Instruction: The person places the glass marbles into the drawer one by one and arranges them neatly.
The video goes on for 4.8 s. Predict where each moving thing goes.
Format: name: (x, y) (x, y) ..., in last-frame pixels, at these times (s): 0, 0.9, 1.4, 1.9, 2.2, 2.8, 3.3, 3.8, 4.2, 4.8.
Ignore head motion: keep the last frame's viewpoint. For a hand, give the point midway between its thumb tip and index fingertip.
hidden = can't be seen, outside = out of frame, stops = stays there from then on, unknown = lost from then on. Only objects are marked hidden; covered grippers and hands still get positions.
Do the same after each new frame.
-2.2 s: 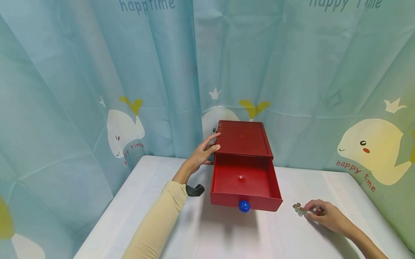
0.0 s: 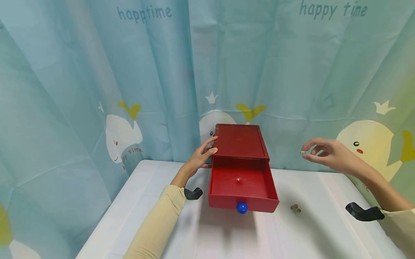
clear glass marble: (302, 153) (286, 138) (262, 141) (241, 147) (232, 150) (227, 154) (227, 155) (222, 183) hidden hidden
right hand: (305, 157) (288, 142) (264, 145) (242, 149) (233, 152) (228, 157) (227, 157) (227, 156) (226, 156) (234, 152)

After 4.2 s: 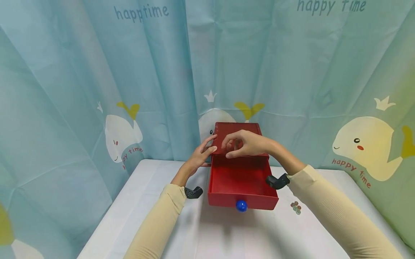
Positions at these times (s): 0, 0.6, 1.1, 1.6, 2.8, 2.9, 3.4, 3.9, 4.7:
right hand: (225, 154) (233, 150) (249, 150) (265, 153) (290, 180) (291, 182) (295, 193) (300, 201) (301, 210)

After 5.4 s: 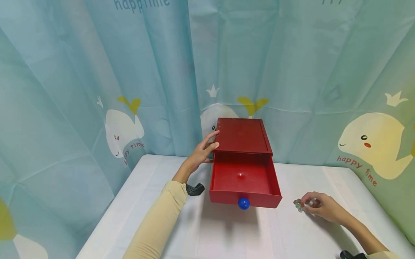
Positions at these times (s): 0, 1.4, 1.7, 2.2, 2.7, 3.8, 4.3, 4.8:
amber glass marble: (302, 205) (303, 205) (303, 205) (306, 195) (307, 180) (316, 157) (315, 155) (305, 150)
right hand: (304, 208) (304, 209) (305, 209) (306, 197) (308, 184) (318, 162) (316, 159) (307, 154)

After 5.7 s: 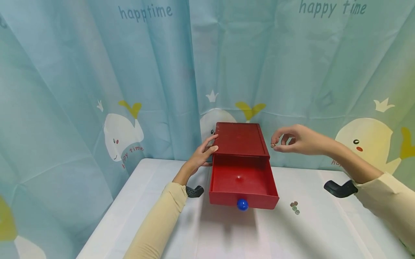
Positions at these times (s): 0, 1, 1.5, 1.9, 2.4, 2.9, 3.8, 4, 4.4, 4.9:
amber glass marble: (273, 145) (235, 143) (228, 148) (226, 150) (225, 150) (219, 177) (213, 190) stops
right hand: (275, 149) (237, 145) (229, 151) (227, 152) (227, 153) (225, 151) (235, 145) (242, 145) (253, 144) (269, 143)

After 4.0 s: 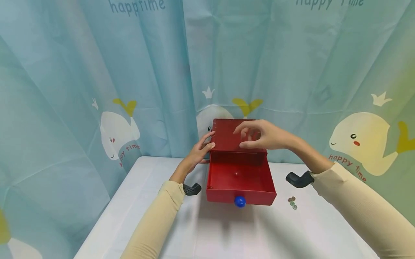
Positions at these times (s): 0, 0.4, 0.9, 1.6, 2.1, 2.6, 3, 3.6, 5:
right hand: (239, 142) (250, 141) (266, 140) (290, 145) (299, 155) (298, 169) (298, 177) (296, 187) (293, 199)

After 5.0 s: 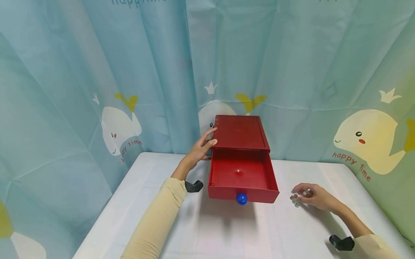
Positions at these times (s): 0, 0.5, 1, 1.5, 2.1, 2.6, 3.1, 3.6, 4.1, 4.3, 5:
reddish-brown glass marble: (296, 196) (296, 196) (296, 196) (296, 196) (297, 191) (299, 177) (304, 162) (307, 145) (306, 135) (304, 135) (282, 131)
right hand: (295, 197) (296, 198) (296, 199) (297, 198) (297, 193) (300, 180) (305, 166) (309, 149) (308, 139) (305, 138) (283, 135)

